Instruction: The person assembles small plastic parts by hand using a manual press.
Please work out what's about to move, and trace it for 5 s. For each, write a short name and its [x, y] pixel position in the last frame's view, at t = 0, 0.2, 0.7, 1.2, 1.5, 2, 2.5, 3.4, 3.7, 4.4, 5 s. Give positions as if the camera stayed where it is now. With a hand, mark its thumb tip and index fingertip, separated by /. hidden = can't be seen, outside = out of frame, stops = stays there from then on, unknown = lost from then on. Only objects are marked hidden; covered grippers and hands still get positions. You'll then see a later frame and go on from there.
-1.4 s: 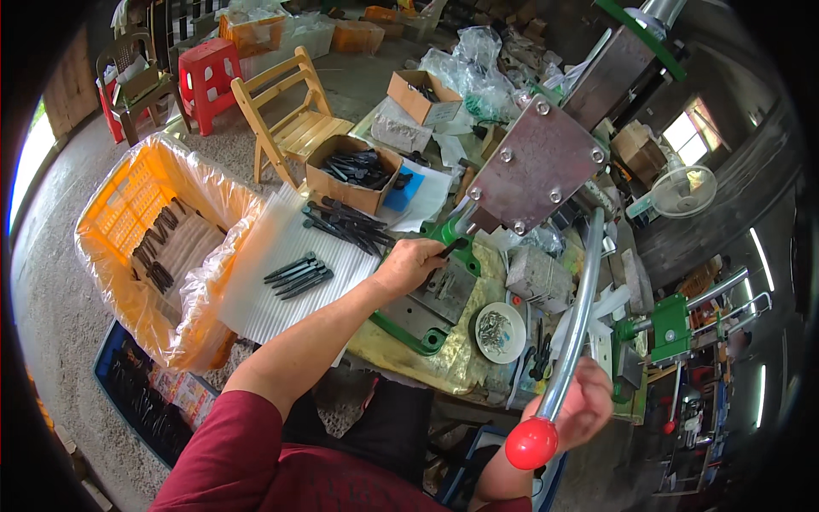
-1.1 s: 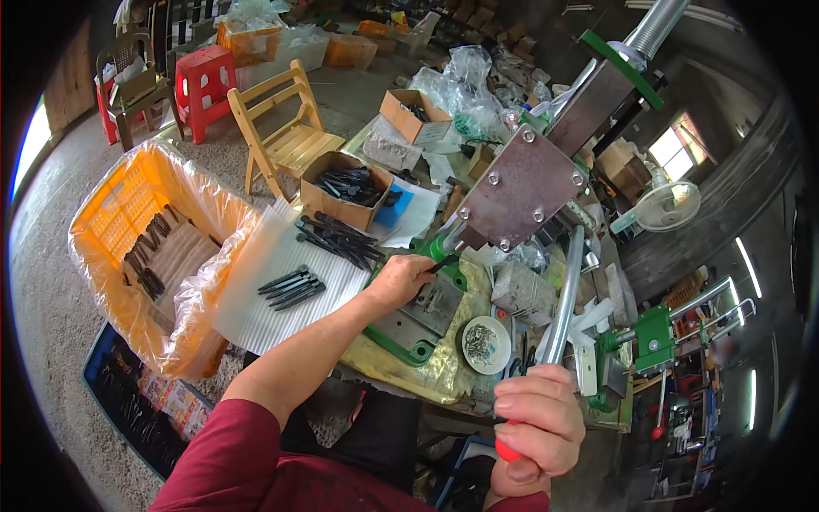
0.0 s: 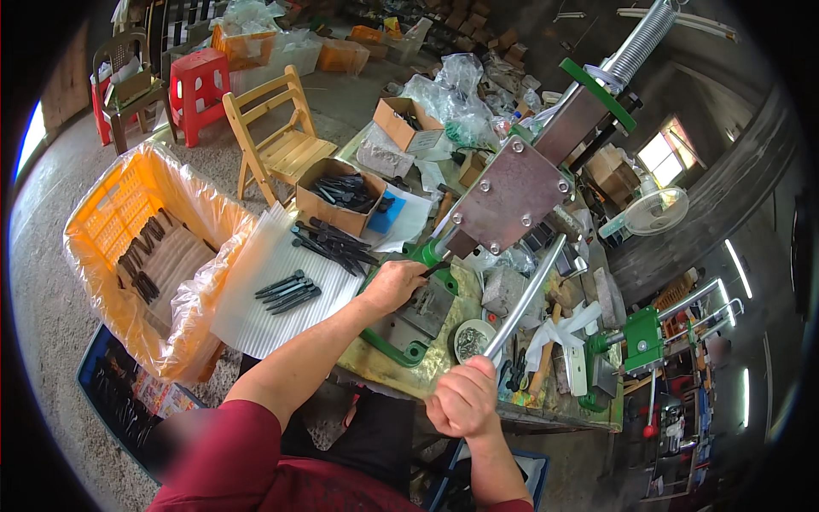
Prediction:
metal press lever with red ball knob: [514, 319] [555, 345] [545, 345] stops
slim black plastic part: [433, 270] [438, 268] [401, 254] [354, 265] [308, 243] [284, 277] stops
slim black plastic part: hidden hidden hidden hidden hidden hidden hidden [364, 393] [368, 388] [341, 373] [343, 380]
left hand: [425, 280]/[427, 271] [429, 278]/[429, 268] [413, 263]/[415, 266] [365, 266]/[369, 270] [310, 259]/[309, 253] [280, 274]/[277, 269] [308, 245]/[313, 236] [361, 401]/[369, 388] [376, 402]/[387, 385] [354, 382]/[359, 383] [353, 389]/[357, 390]
right hand: [436, 391]/[446, 396] [493, 455]/[495, 428] [538, 434]/[534, 415] [451, 406]/[439, 401] [445, 404]/[435, 401] [439, 401]/[429, 398] [428, 397]/[420, 396] [392, 392]/[393, 394] [403, 393]/[387, 398] [492, 351]/[494, 351] [486, 351]/[485, 345]

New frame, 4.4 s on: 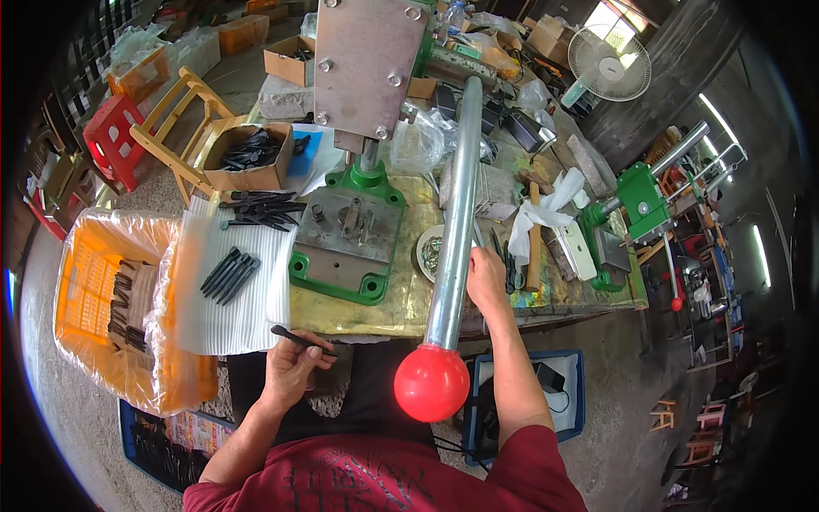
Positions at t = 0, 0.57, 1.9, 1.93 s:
slim black plastic part: [302, 340] [310, 346] [324, 347] [328, 347]
left hand: [318, 346]/[325, 345] [324, 353]/[329, 351] [339, 351]/[343, 351] [342, 351]/[345, 350]
right hand: [468, 257]/[471, 256] [463, 259]/[461, 253] [459, 260]/[456, 263] [457, 261]/[453, 264]

